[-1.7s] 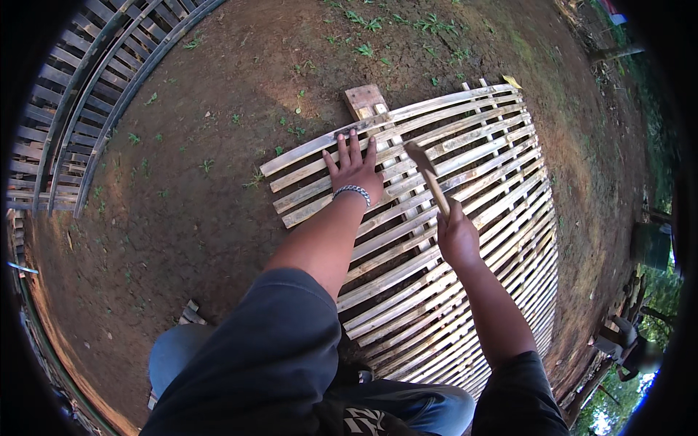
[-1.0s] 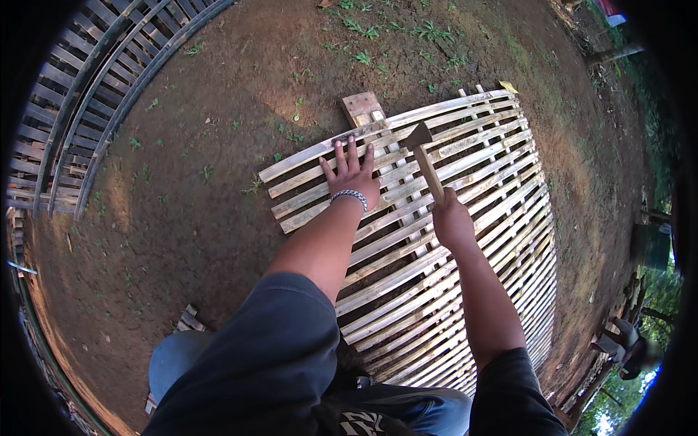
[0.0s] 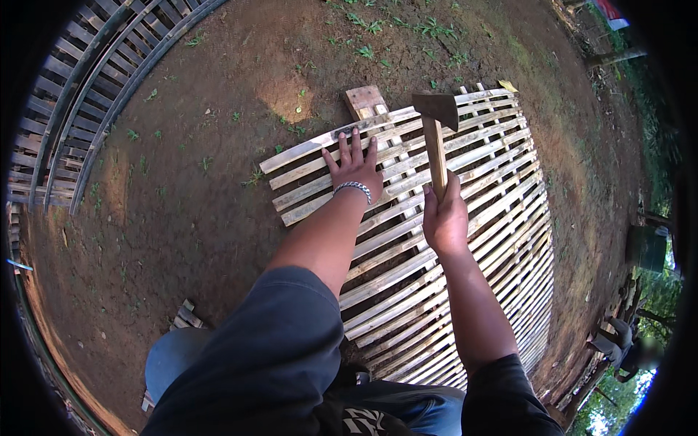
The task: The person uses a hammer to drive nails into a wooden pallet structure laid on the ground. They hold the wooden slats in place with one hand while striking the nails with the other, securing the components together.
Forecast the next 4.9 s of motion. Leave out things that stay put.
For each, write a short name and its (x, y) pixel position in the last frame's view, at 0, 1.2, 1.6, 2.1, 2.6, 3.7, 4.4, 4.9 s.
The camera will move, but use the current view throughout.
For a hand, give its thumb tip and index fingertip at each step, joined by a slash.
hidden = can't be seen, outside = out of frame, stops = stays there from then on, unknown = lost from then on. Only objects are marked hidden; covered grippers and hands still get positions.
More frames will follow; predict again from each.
hatchet with wooden handle: (435, 147) (419, 150) (431, 154) (441, 139) (432, 130) (417, 158) (437, 148) (408, 161)
right hand: (428, 195)/(439, 181) (427, 202)/(437, 188) (426, 201)/(438, 188) (433, 180)/(446, 169) (426, 176)/(437, 171) (432, 194)/(441, 184) (420, 189)/(428, 180) (418, 193)/(428, 181)

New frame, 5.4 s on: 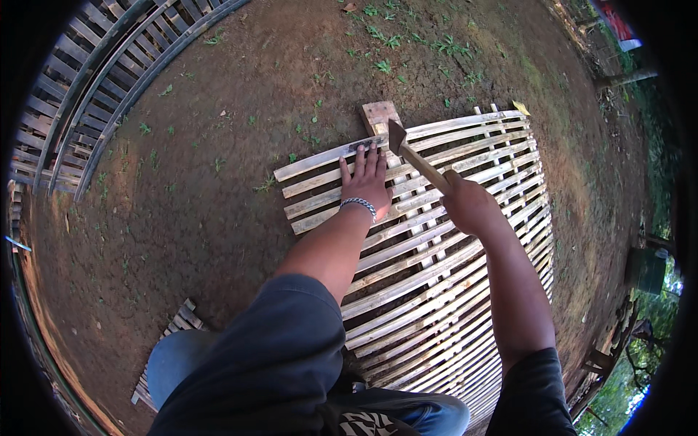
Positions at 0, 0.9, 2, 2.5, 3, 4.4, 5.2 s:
hatchet with wooden handle: (419, 161) (461, 150) (462, 129) (429, 155) (430, 148) (436, 136) (429, 93)
right hand: (444, 194)/(450, 181) (435, 195)/(449, 181) (437, 177)/(448, 167) (436, 186)/(445, 177) (454, 173)/(457, 164) (435, 175)/(448, 163) (433, 149)/(444, 137)

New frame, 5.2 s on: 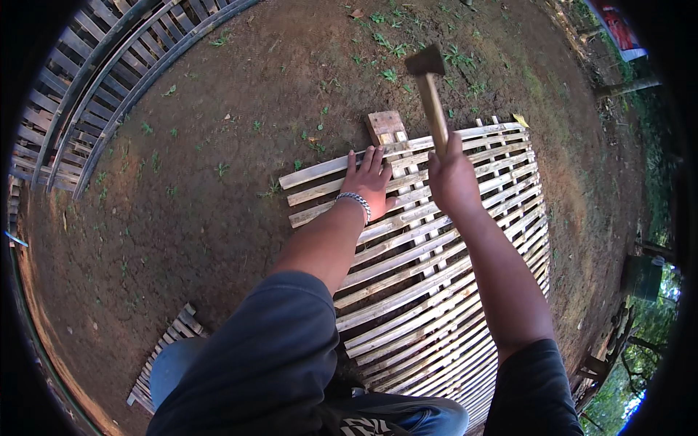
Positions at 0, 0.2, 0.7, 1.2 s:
hatchet with wooden handle: (432, 106) (414, 144) (458, 109) (453, 312)
left hand: (395, 200)/(386, 164) (396, 200)/(387, 162) (392, 199)/(383, 162) (378, 205)/(371, 168)
right hand: (435, 162)/(446, 150) (434, 182)/(443, 169) (435, 164)/(447, 156) (446, 346)/(455, 343)

